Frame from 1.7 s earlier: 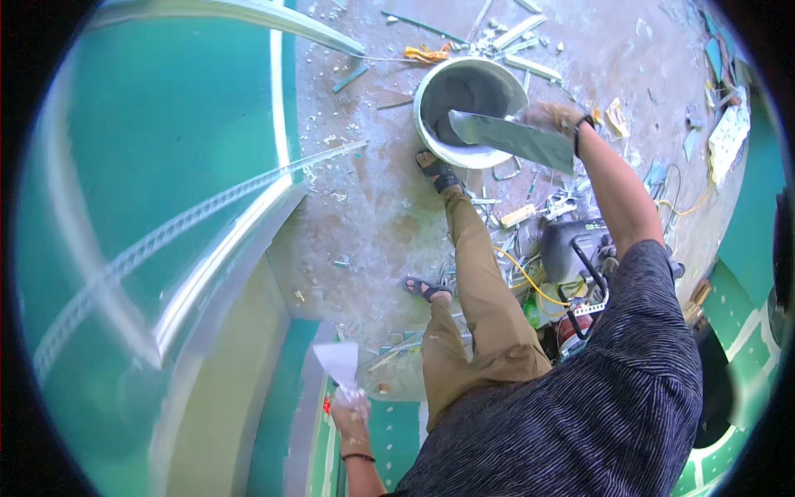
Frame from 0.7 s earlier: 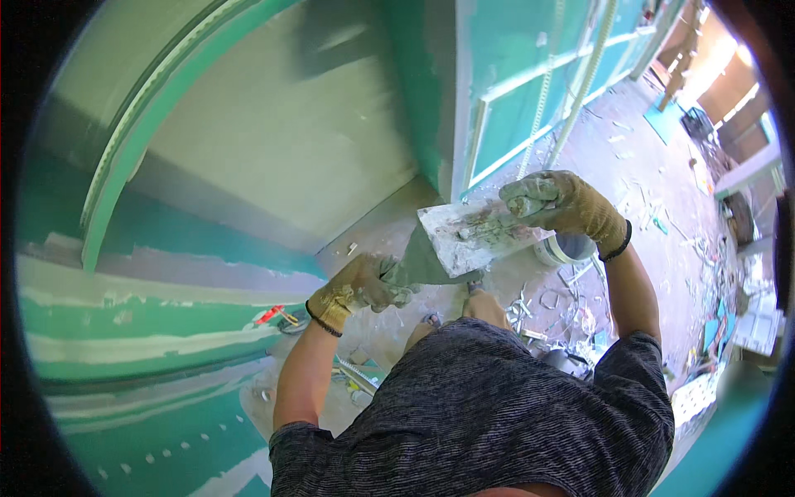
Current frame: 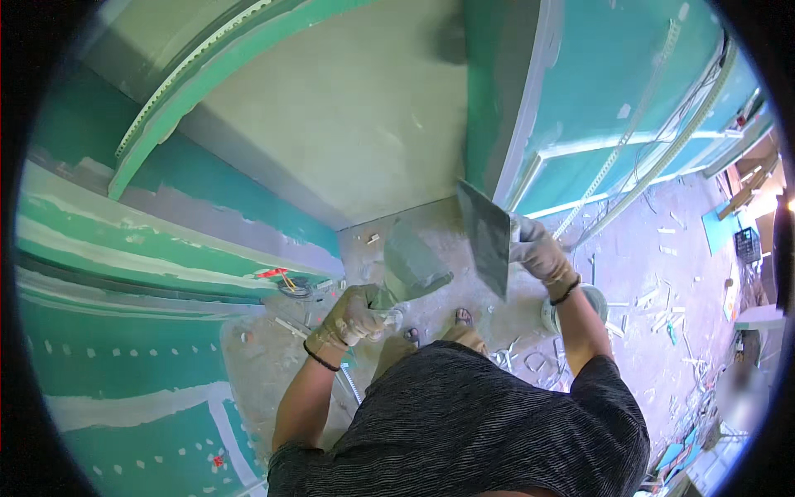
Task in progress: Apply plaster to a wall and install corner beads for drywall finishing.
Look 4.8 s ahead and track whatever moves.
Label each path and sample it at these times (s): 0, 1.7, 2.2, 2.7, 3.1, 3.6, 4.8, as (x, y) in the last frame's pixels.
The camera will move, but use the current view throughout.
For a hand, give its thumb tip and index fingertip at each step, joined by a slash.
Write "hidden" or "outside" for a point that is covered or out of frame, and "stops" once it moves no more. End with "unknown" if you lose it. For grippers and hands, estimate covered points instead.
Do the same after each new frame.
rectangular plastering trowel: (484, 239) (516, 157) (635, 40) (635, 35) (622, 40) (608, 6) (376, 229)
wide putty knife: (407, 273) (292, 221) (333, 262) (333, 258) (333, 257) (335, 260) (341, 223)
left hand: (392, 318)/(391, 312) (293, 255)/(300, 249) (333, 295)/(335, 290) (332, 288)/(335, 285) (332, 289)/(334, 288) (335, 290)/(336, 288) (332, 266)/(341, 262)
right hand: (500, 252)/(491, 223) (511, 204)/(515, 197) (618, 78)/(630, 63) (613, 64)/(634, 65) (607, 87)/(606, 69) (600, 66)/(602, 54) (375, 251)/(394, 250)

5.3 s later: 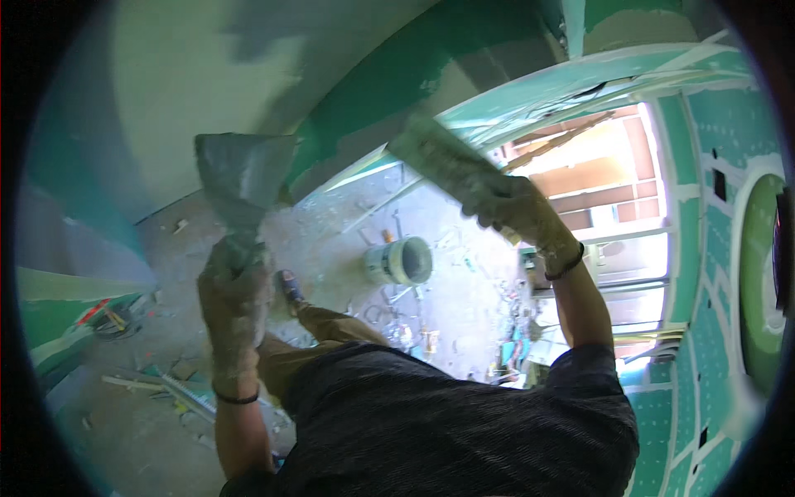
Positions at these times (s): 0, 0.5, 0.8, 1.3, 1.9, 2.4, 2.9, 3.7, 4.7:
rectangular plastering trowel: (456, 173) (623, 90) (619, 92) (640, 63) (670, 98) (468, 218) (405, 226) (388, 196) (409, 255)
wide putty knife: (242, 193) (262, 232) (252, 232) (248, 234) (253, 234) (389, 261) (410, 249) (391, 264) (410, 235)
left hand: (266, 255)/(259, 244) (277, 285)/(275, 287) (265, 289)/(265, 286) (264, 284)/(264, 284) (264, 297)/(261, 285) (312, 327)/(315, 311) (347, 314)/(343, 306) (339, 339)/(299, 322) (392, 254)/(387, 250)
right hand: (479, 200)/(470, 189) (594, 108)/(588, 95) (590, 125)/(588, 112) (603, 94)/(594, 77) (628, 136)/(631, 111) (516, 210)/(483, 233) (430, 212)/(411, 225) (386, 220)/(377, 214) (403, 266)/(402, 268)

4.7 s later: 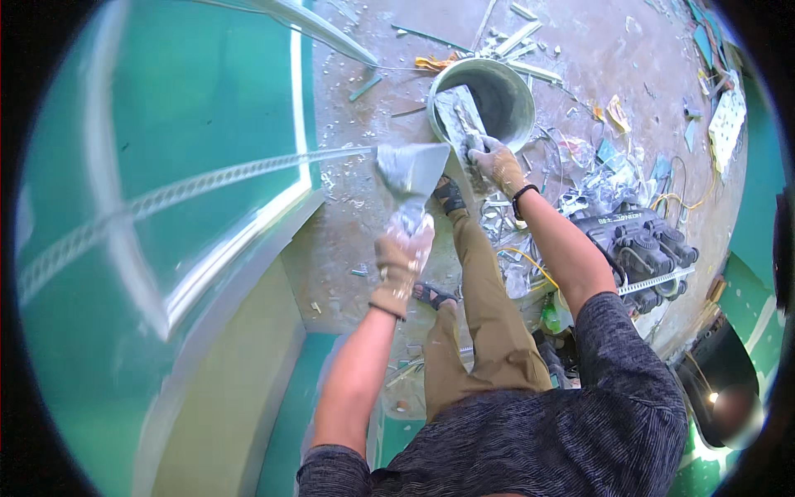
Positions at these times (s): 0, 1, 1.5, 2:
wide putty knife: (410, 183) (447, 102) stops
left hand: (427, 223)/(417, 216) (459, 135)/(442, 139) (456, 134)/(437, 134) (428, 264)/(406, 253)
right hand: (475, 152)/(482, 138) (466, 142)/(476, 131) (468, 145)/(482, 137) (510, 154)/(525, 137)

